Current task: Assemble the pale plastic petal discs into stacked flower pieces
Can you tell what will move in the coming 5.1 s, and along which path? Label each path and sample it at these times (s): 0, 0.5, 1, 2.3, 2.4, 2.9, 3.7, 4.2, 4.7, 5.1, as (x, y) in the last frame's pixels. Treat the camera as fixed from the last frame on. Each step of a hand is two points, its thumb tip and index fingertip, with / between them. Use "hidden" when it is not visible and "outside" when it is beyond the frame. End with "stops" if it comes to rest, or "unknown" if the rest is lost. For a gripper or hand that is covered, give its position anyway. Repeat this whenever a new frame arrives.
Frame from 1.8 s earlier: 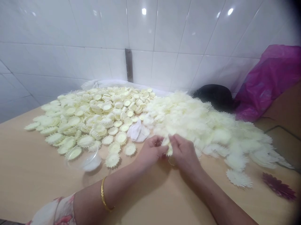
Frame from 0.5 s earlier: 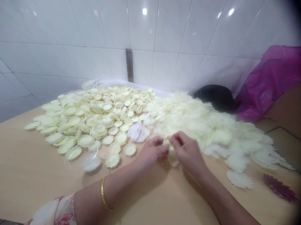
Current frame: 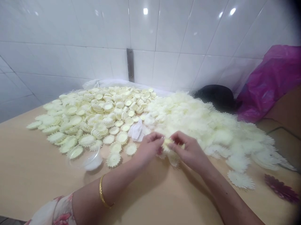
left hand: (166, 139)/(166, 141) (175, 144)/(169, 145) (171, 144)/(165, 147) (173, 144)/(169, 145) (172, 143)/(168, 144) (172, 142)/(166, 145) (169, 139)/(166, 140) (171, 140)/(168, 144) (171, 142)/(165, 144) (166, 139)/(161, 140)
right hand: (169, 144)/(171, 145) (172, 138)/(175, 146) (182, 132)/(183, 134) (173, 134)/(178, 147) (173, 133)/(176, 147) (173, 135)/(176, 147) (176, 134)/(174, 132) (171, 137)/(173, 145) (175, 136)/(178, 149) (189, 129)/(189, 129)

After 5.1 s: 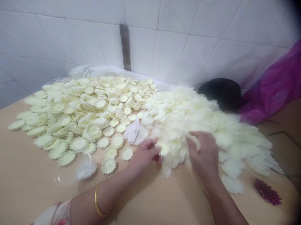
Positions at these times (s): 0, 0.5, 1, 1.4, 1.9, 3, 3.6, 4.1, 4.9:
stack of pale petal discs: (164, 149) (166, 153) (165, 149) (168, 155) (166, 155) (161, 150) (163, 150) (165, 150) (167, 155)
left hand: (165, 148)/(159, 148) (165, 148)/(164, 148) (167, 154)/(162, 157) (169, 155)/(162, 155) (167, 151)/(159, 154) (161, 146)/(157, 149) (171, 156)/(162, 154) (167, 155)/(162, 158) (166, 157)/(159, 156)
right hand: (190, 138)/(190, 136) (171, 148)/(170, 155) (165, 152)/(171, 156) (170, 149)/(174, 160) (170, 150)/(172, 155) (187, 138)/(190, 144) (169, 149)/(172, 155) (165, 152)/(169, 154) (186, 141)/(184, 152)

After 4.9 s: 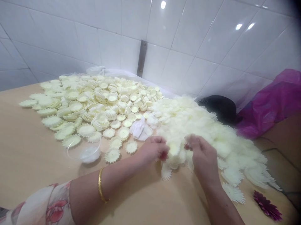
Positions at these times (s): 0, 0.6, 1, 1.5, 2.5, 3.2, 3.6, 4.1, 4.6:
stack of pale petal discs: (172, 149) (166, 145) (171, 149) (174, 150) (174, 151) (171, 151) (173, 149) stops
left hand: (171, 150)/(165, 149) (167, 145)/(164, 146) (174, 145)/(169, 148) (175, 147)/(169, 152) (174, 153)/(170, 152) (170, 151)/(168, 151) (174, 149)/(170, 152) (170, 150)/(168, 151) (171, 149)/(168, 150)
right hand: (191, 135)/(188, 147) (185, 138)/(184, 137) (175, 145)/(174, 150) (181, 140)/(187, 156) (178, 142)/(183, 157) (177, 144)/(176, 142) (178, 142)/(179, 153) (192, 135)/(190, 150) (180, 141)/(178, 139)

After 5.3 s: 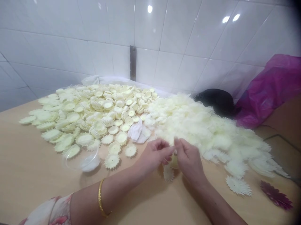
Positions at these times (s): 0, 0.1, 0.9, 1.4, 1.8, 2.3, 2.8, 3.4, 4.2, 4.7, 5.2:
stack of pale petal discs: (173, 150) (173, 150) (167, 145) (164, 144) (156, 135) (164, 142) (164, 149) (170, 145) (166, 143) (166, 144) (166, 146)
left hand: (175, 148)/(170, 152) (175, 149)/(168, 152) (168, 152)/(165, 148) (169, 145)/(166, 148) (161, 137)/(155, 140) (167, 138)/(165, 146) (168, 135)/(168, 151) (170, 143)/(165, 149) (173, 144)/(166, 149) (175, 145)/(175, 149) (165, 134)/(168, 145)
right hand: (175, 140)/(182, 154) (175, 139)/(180, 156) (172, 142)/(171, 148) (174, 139)/(177, 149) (191, 133)/(192, 140) (176, 139)/(173, 141) (168, 147)/(168, 147) (180, 137)/(180, 145) (176, 139)/(171, 141) (172, 142)/(164, 141) (172, 143)/(176, 148)

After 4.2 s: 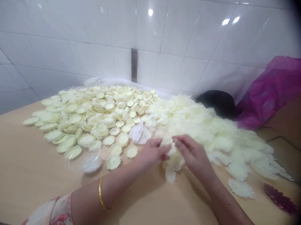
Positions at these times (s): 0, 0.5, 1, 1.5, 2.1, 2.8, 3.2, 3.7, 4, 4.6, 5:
stack of pale petal discs: (167, 144) (168, 145) (168, 147) (172, 145) (169, 146) (169, 146) (160, 139) (170, 146) (170, 146) (170, 144) (162, 137)
left hand: (175, 146)/(168, 151) (177, 146)/(177, 151) (166, 135)/(169, 147) (174, 142)/(173, 147) (174, 147)/(162, 151) (173, 145)/(168, 147) (160, 138)/(160, 141) (171, 143)/(165, 147) (176, 149)/(162, 152) (168, 140)/(168, 145) (162, 135)/(159, 140)
right hand: (177, 141)/(173, 142) (174, 143)/(166, 142) (174, 144)/(177, 149) (175, 141)/(177, 148) (173, 143)/(173, 148) (175, 146)/(174, 147) (199, 134)/(197, 138) (189, 135)/(185, 137) (178, 145)/(170, 139) (179, 142)/(180, 149) (195, 133)/(194, 138)

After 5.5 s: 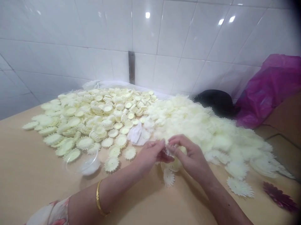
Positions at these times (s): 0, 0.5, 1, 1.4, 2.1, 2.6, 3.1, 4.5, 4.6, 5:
stack of pale petal discs: (169, 149) (162, 140) (166, 146) (163, 145) (169, 148) (161, 142) (164, 146) (166, 146) (167, 146) (167, 148)
left hand: (167, 138)/(172, 151) (165, 139)/(159, 144) (169, 147)/(167, 147) (172, 148)/(165, 153) (175, 151)/(167, 151) (163, 140)/(158, 142) (171, 146)/(158, 151) (170, 147)/(161, 146) (171, 148)/(162, 146) (171, 150)/(165, 149)
right hand: (171, 145)/(170, 148) (191, 132)/(191, 134) (177, 140)/(174, 144) (173, 142)/(170, 146) (176, 141)/(177, 149) (197, 132)/(196, 140) (186, 136)/(183, 135) (168, 147)/(167, 148) (171, 145)/(169, 149) (172, 143)/(172, 149)

